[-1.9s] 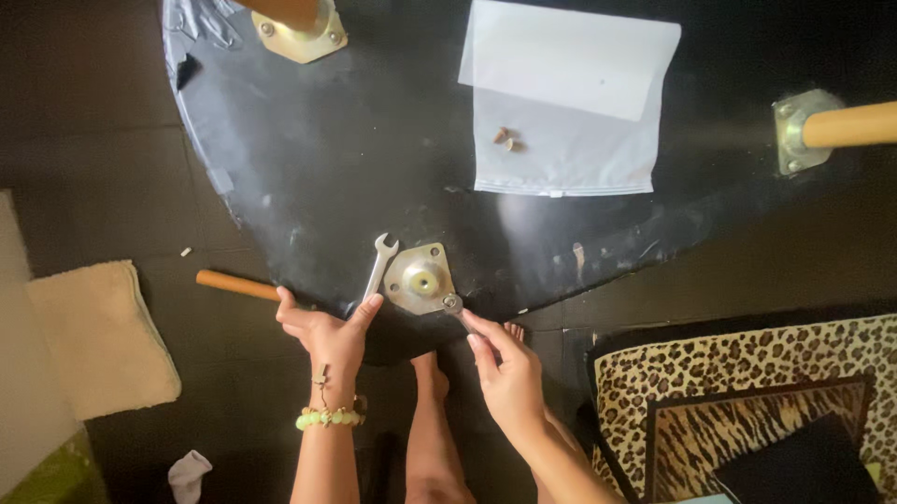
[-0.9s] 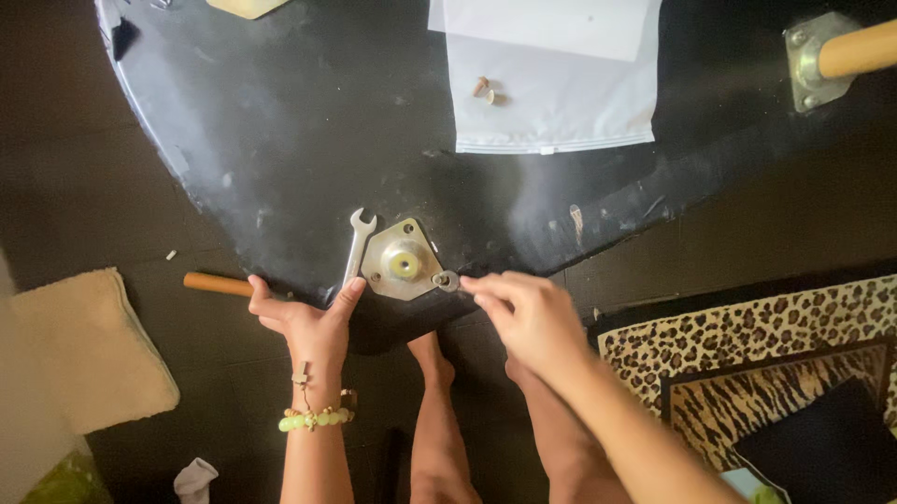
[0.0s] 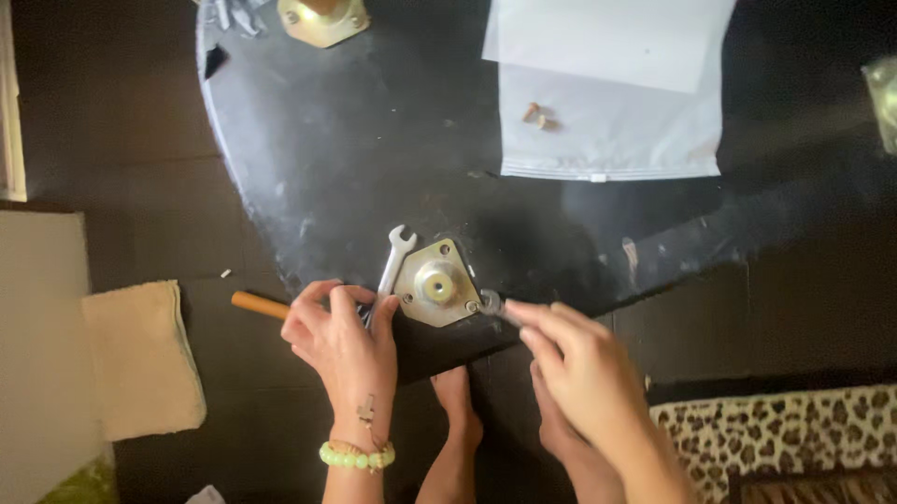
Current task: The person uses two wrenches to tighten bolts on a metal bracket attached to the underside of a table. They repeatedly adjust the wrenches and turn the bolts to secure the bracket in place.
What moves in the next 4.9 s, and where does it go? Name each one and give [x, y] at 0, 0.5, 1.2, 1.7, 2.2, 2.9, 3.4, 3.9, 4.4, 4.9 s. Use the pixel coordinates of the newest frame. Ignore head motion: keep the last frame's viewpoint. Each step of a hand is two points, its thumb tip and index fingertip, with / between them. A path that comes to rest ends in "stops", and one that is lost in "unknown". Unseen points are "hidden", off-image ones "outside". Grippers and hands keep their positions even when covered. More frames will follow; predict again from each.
larger silver wrench: [392, 265] [377, 266] [450, 308] [451, 306] [451, 308] [449, 306] [450, 302] [448, 290] [444, 304] [452, 299]
smaller silver wrench: [500, 309] [501, 309] [493, 312] [512, 307] [503, 302] [507, 306] [504, 285] [477, 253] [518, 270] [512, 295]
small metal bolt: [472, 307] [472, 307] [472, 307] [472, 307] [488, 305] [492, 307] [489, 290] [475, 276] [476, 283] [490, 278]
left hand: [395, 307]/[368, 303] [366, 302]/[360, 298] [425, 338]/[427, 330] [422, 337]/[423, 331] [424, 341]/[425, 331] [420, 340]/[422, 333] [428, 333]/[426, 326] [429, 327]/[427, 321] [426, 335]/[428, 316] [430, 335]/[433, 312]
right hand: [523, 331]/[512, 305] [515, 338]/[511, 306] [501, 331]/[496, 301] [521, 330]/[517, 296] [517, 325]/[510, 296] [527, 324]/[513, 296] [528, 294]/[504, 278] [503, 237]/[488, 239] [536, 278]/[532, 258] [531, 319]/[523, 292]

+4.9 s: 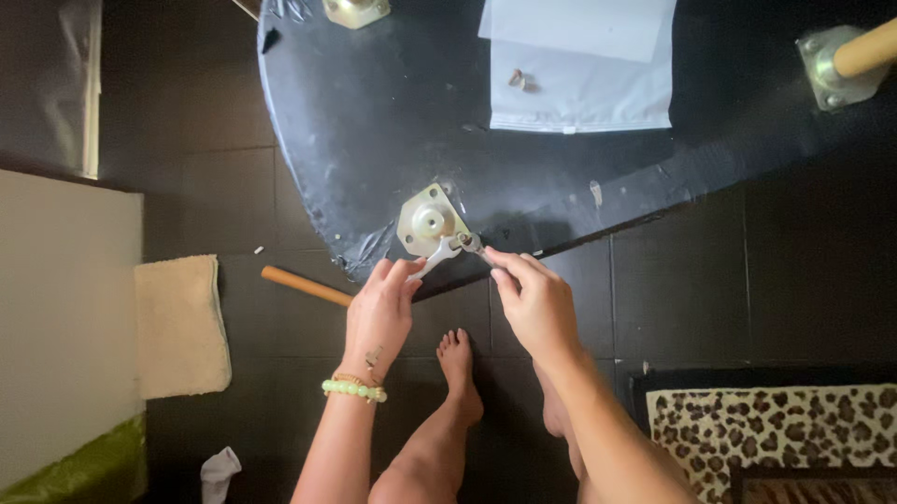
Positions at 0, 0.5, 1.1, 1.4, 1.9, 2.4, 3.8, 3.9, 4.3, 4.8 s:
larger silver wrench: [435, 259] [432, 262] [429, 264] [434, 260] [423, 252] [424, 256] [410, 263] [411, 262] [414, 260] [416, 255]
smaller silver wrench: [481, 252] [479, 237] [483, 256] [478, 264] [475, 259] [466, 256] [492, 235] [491, 230] [478, 223] [479, 235]
left hand: [414, 285]/[418, 267] [414, 284]/[417, 271] [414, 287]/[418, 270] [413, 278]/[418, 264] [402, 277]/[408, 262] [395, 287]/[409, 266] [393, 285]/[396, 272] [392, 287]/[397, 273] [395, 284]/[400, 268] [393, 285]/[402, 265]
right hand: [495, 273]/[489, 251] [496, 234]/[488, 231] [498, 268]/[487, 244] [492, 283]/[486, 257] [490, 281]/[485, 255] [480, 275]/[471, 250] [514, 228]/[492, 227] [514, 218]/[492, 224] [488, 204]/[474, 222] [456, 204]/[457, 207]

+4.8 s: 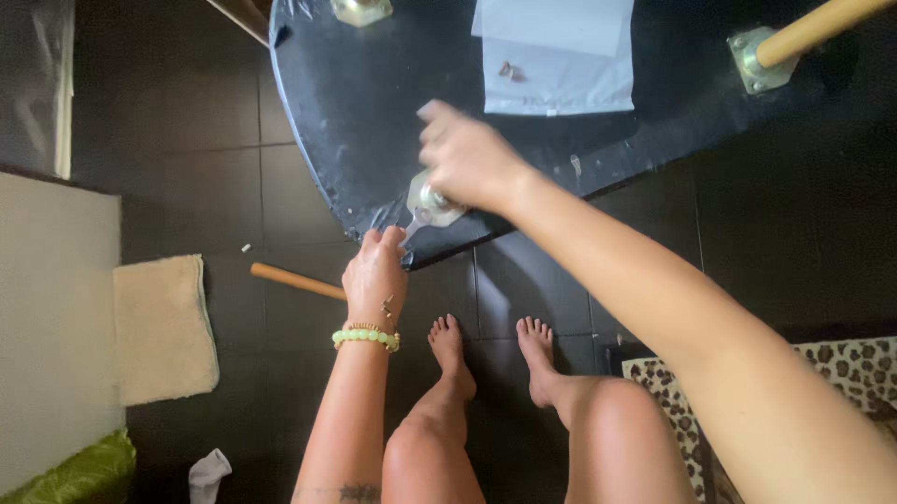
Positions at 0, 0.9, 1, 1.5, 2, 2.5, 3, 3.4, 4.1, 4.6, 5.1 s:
smaller silver wrench: [469, 206] [471, 226] [469, 227] [469, 214] [466, 208] [465, 206] [467, 227] [464, 223] [466, 217] [472, 188] [471, 204]
right hand: [449, 176]/[450, 179] [471, 239]/[473, 220] [469, 237]/[472, 218] [472, 226]/[472, 209] [472, 214]/[467, 201] [473, 212]/[467, 201] [471, 241]/[473, 220] [468, 244]/[470, 215] [473, 225]/[467, 207] [487, 182]/[471, 187] [432, 180]/[441, 183]

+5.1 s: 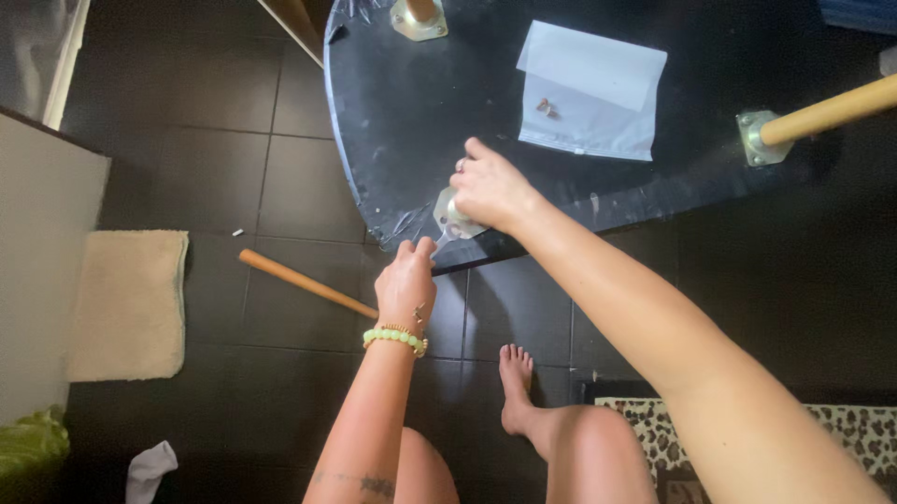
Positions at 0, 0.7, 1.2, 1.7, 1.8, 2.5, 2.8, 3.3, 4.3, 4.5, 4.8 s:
smaller silver wrench: [500, 228] [495, 250] [486, 250] [483, 246] [482, 244] [503, 220] [497, 212] [492, 224] [482, 248] stops
right hand: [471, 200]/[478, 204] [501, 266]/[501, 242] [484, 274]/[490, 245] [474, 264]/[486, 233] [477, 261]/[487, 232] [523, 218]/[504, 216] [504, 200]/[500, 208] [466, 224]/[477, 225] [472, 268]/[493, 239] stops

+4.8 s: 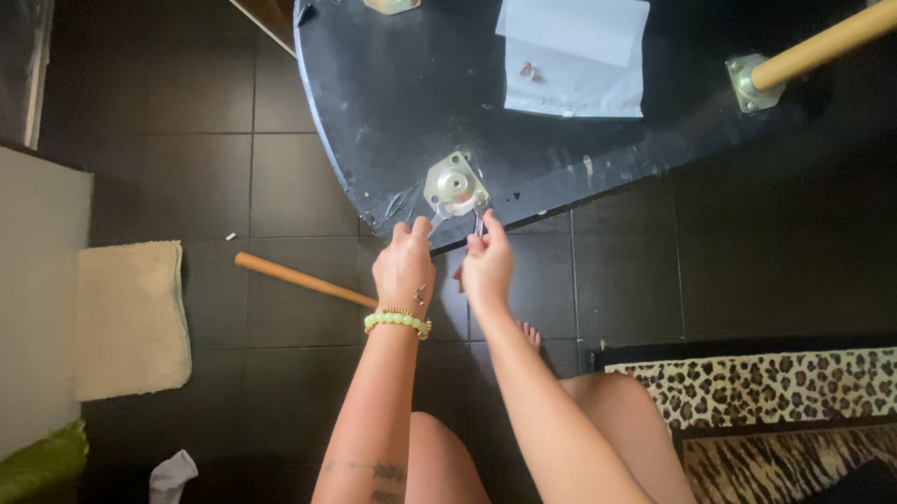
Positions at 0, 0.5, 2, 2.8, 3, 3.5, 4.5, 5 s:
larger silver wrench: [437, 221] [437, 221] [441, 219] [440, 219] [448, 215] [467, 211] [458, 199] [463, 216]
smaller silver wrench: [479, 221] [487, 217] hidden [497, 214] [485, 219] [482, 226] [526, 200] [497, 224]
metal leg bracket: [455, 185] [455, 185] [455, 185] [455, 185] [455, 185] [447, 188] [450, 197] [453, 209]
left hand: [419, 248]/[423, 232] [423, 247]/[425, 232] [426, 241]/[430, 228] [426, 237]/[425, 226] [435, 231]/[435, 220] [450, 227]/[451, 219] [436, 225]/[445, 213] [439, 229]/[451, 217]
right hand: [471, 238]/[485, 212] [486, 234]/[491, 204] [482, 186]/[488, 186] [496, 236]/[499, 210] [480, 239]/[488, 213] [473, 242]/[485, 217] [526, 212]/[528, 193] [500, 237]/[501, 219]

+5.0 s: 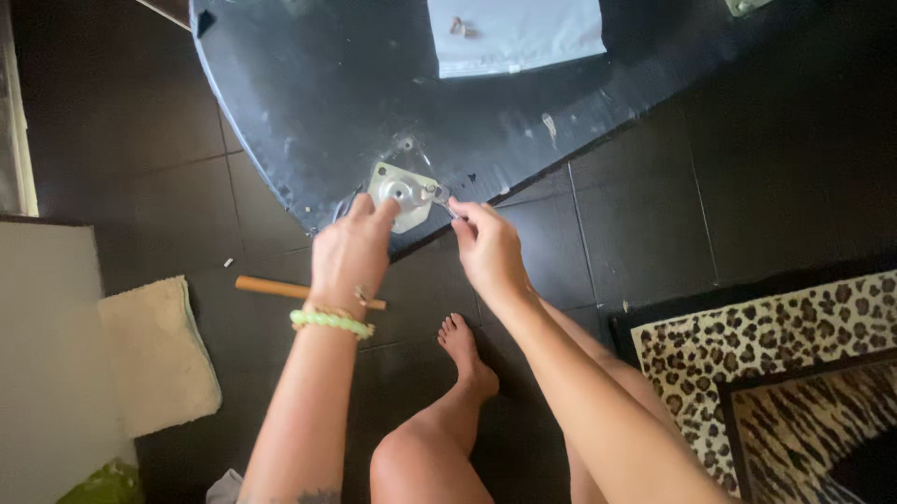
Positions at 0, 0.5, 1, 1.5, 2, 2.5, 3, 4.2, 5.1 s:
smaller silver wrench: [448, 206] [448, 187] [449, 166] [461, 187] [437, 201] [447, 190] [455, 171] [444, 157] [436, 158]
metal leg bracket: [402, 196] [409, 200] [414, 200] [407, 177] [400, 171] stops
small metal bolt: [433, 190] [435, 178] [437, 173] [437, 171] [437, 171] [434, 173] [439, 175] [439, 171] [441, 167]
left hand: [379, 225]/[390, 209] [391, 227]/[396, 210] [390, 225]/[401, 206] [385, 242]/[387, 232] [377, 238]/[379, 229] [376, 240]/[377, 226] [377, 241]/[381, 228] stops
right hand: [455, 219]/[451, 198] [458, 192]/[455, 178] [461, 159]/[460, 160] [474, 199]/[464, 180] [433, 216]/[443, 196] [456, 208]/[453, 187] [470, 168]/[453, 160] [452, 151]/[445, 150] [434, 152]/[433, 150]

